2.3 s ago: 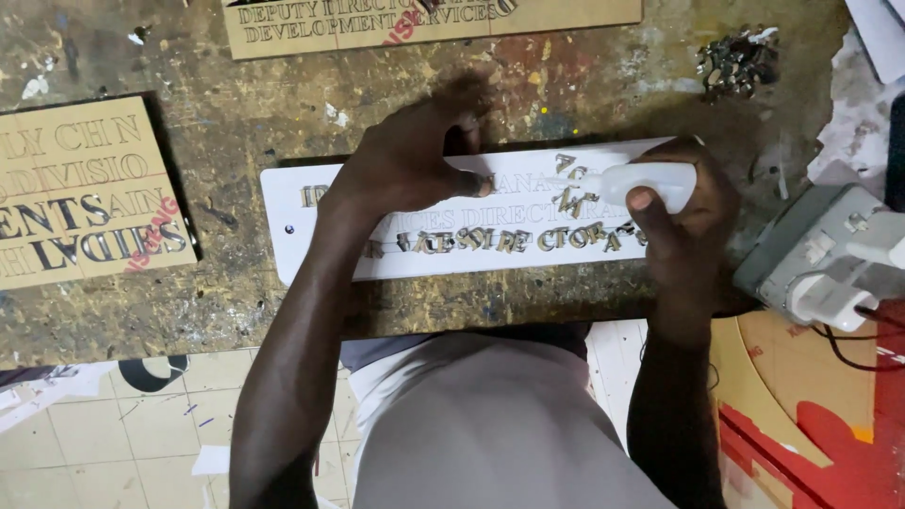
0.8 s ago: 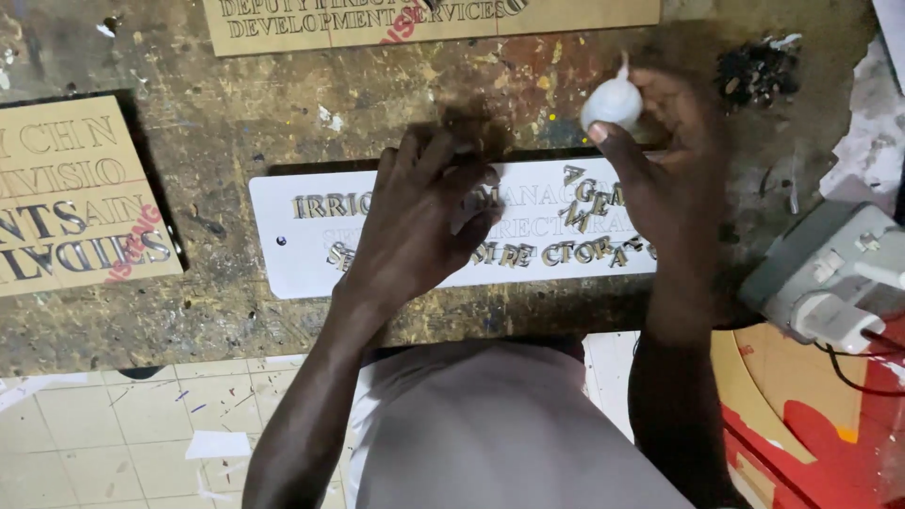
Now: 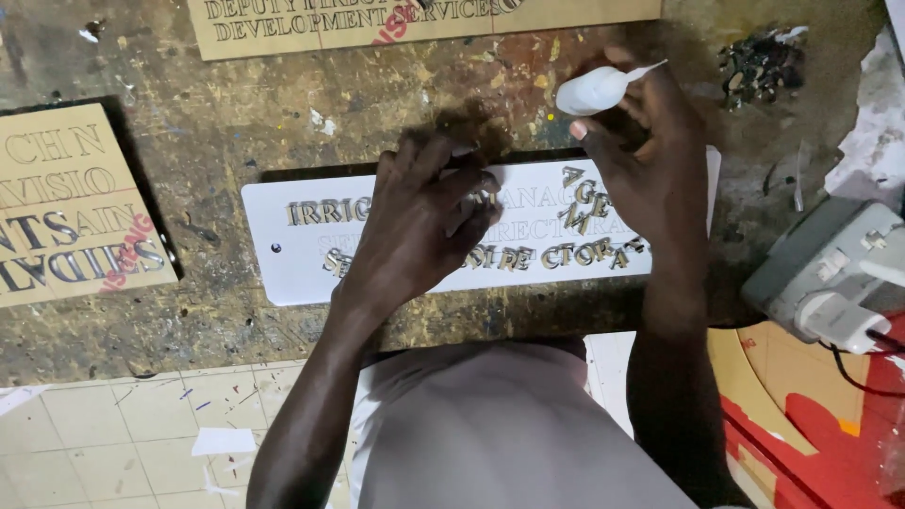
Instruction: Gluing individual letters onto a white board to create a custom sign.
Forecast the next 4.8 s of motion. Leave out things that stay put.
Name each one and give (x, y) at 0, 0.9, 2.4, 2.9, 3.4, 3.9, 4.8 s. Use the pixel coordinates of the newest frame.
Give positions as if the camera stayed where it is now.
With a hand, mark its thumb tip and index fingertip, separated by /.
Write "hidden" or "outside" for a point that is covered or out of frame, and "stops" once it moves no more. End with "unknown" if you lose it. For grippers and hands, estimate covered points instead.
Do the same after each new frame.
left hand: (494, 214)/(494, 185) (466, 196)/(476, 198) (460, 196)/(472, 197) (460, 196)/(471, 190) (464, 191)/(473, 188) (472, 200)/(471, 181) (471, 208)/(479, 188)
right hand: (576, 121)/(605, 52) (500, 207)/(498, 184) (493, 203)/(492, 191) (496, 202)/(494, 193) (496, 204)/(495, 197) stops

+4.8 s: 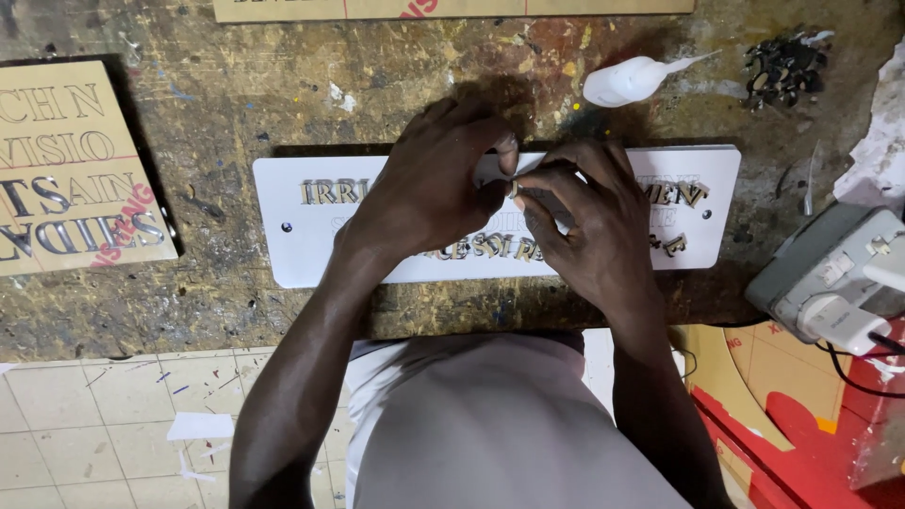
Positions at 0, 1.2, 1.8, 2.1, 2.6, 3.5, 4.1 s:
white plastic glue bottle: (628, 81) (628, 81) (628, 81) (628, 81) (689, 102) (661, 205) (656, 205)
left hand: (492, 193)/(503, 173) (510, 188)/(502, 166) (510, 191)/(499, 168) (510, 188)/(494, 166) (517, 189)/(496, 168) stops
right hand: (523, 188)/(525, 186) (519, 190)/(521, 184) (554, 182)/(550, 171) (633, 127)/(720, 85) (672, 128)/(715, 53) (661, 215)/(666, 185) (651, 215)/(659, 192)

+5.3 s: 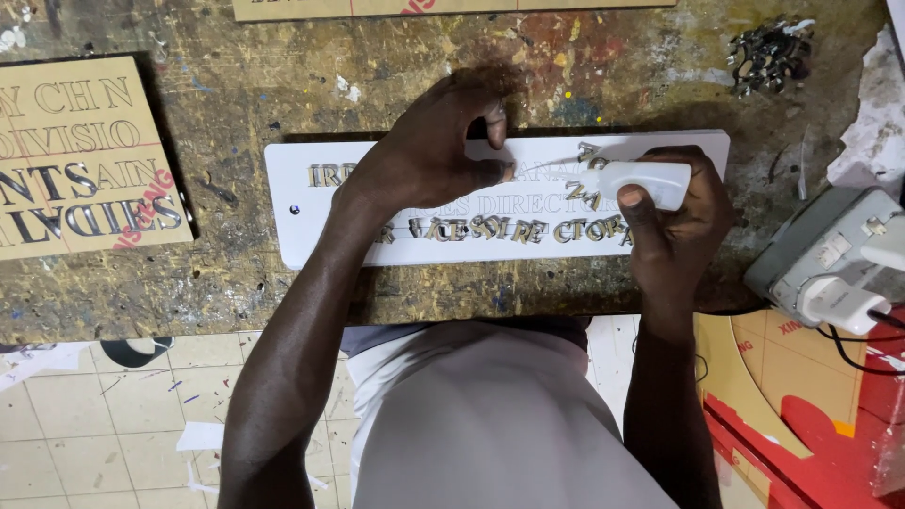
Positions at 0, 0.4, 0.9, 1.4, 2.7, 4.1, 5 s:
white plastic glue bottle: (642, 184) (645, 181) (648, 183) (652, 186) (687, 160) (621, 64) (621, 64)
metallic letter A: (588, 153) (588, 153) (588, 153) (588, 153) (588, 153) (589, 151) (540, 172)
right hand: (632, 186)/(646, 169) (634, 182)/(650, 163) (638, 180)/(650, 164) (646, 182)/(656, 159) (671, 179)/(713, 151) (593, 149)/(587, 136) (538, 184)/(543, 162)

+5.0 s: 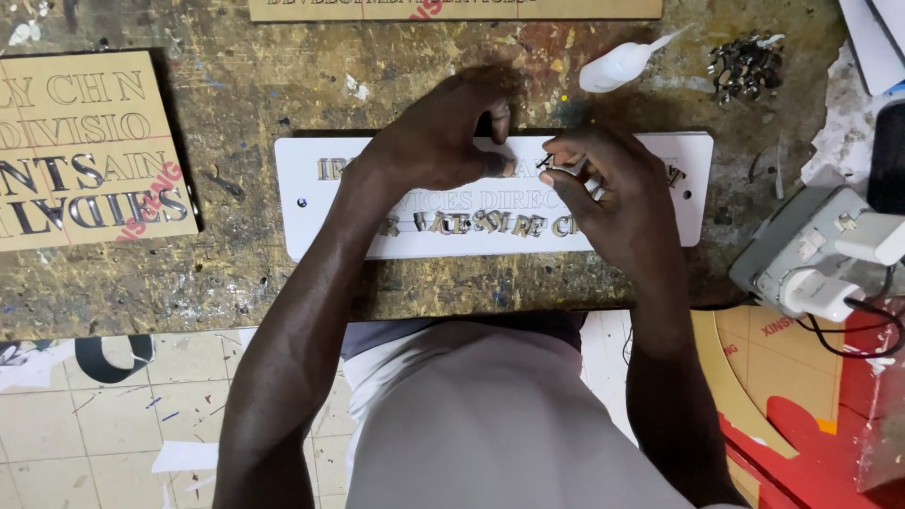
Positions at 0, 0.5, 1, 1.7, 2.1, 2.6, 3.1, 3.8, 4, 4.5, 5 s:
metallic letter A: (544, 163) (549, 162) (541, 166) (541, 166) (536, 167) (534, 168) (530, 168) stops
right hand: (543, 174)/(548, 154) (548, 173)/(544, 148) (541, 176)/(539, 154) (542, 176)/(541, 155) (533, 179)/(538, 155) (532, 179)/(536, 156) (528, 180)/(528, 158) (526, 179)/(523, 157) stops

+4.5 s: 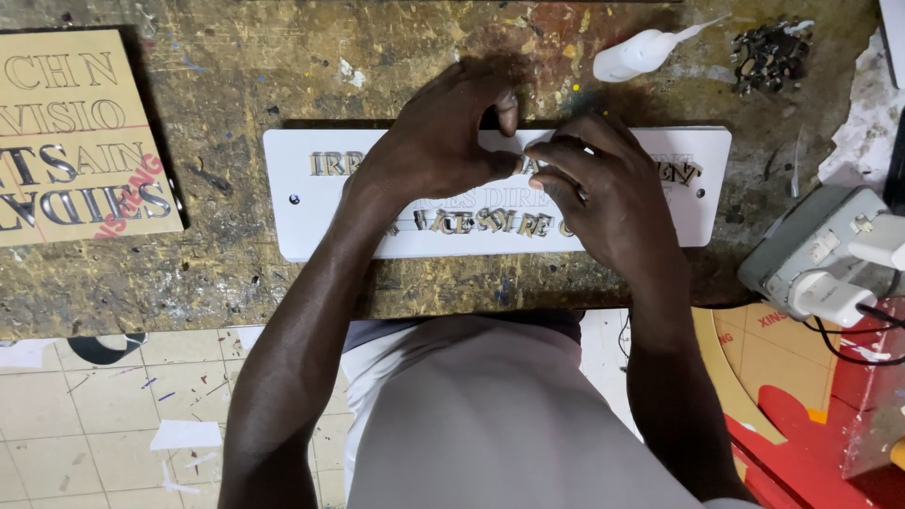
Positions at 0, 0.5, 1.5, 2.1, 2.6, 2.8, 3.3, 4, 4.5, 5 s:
left hand: (512, 168)/(505, 137) (513, 169)/(503, 136) (508, 169)/(503, 136) (514, 167)/(502, 137) (511, 169)/(504, 138) (513, 167)/(502, 135) (512, 168)/(505, 138) (530, 161)/(521, 126) stops
right hand: (532, 176)/(528, 153) (532, 174)/(529, 152) (558, 162)/(555, 134) (550, 162)/(533, 145) (545, 158)/(534, 148) (554, 163)/(537, 155) (550, 171)/(542, 144) (555, 164)/(550, 135) (548, 167)/(546, 136) (548, 159)/(541, 141)

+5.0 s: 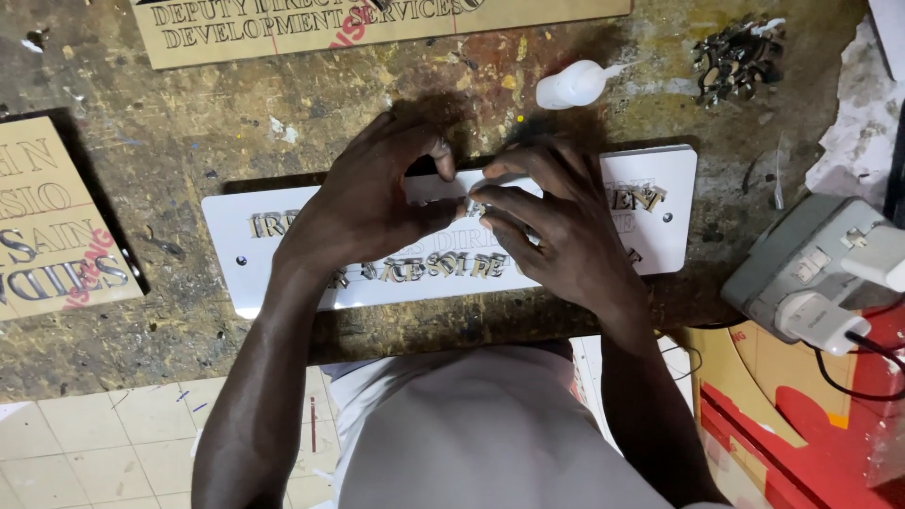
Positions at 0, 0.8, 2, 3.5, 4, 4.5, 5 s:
right hand: (482, 210)/(473, 193) (482, 217)/(479, 199) (480, 214)/(478, 199) (495, 219)/(481, 177) (506, 212)/(484, 202) (523, 227)/(482, 215) (509, 221)/(479, 213)

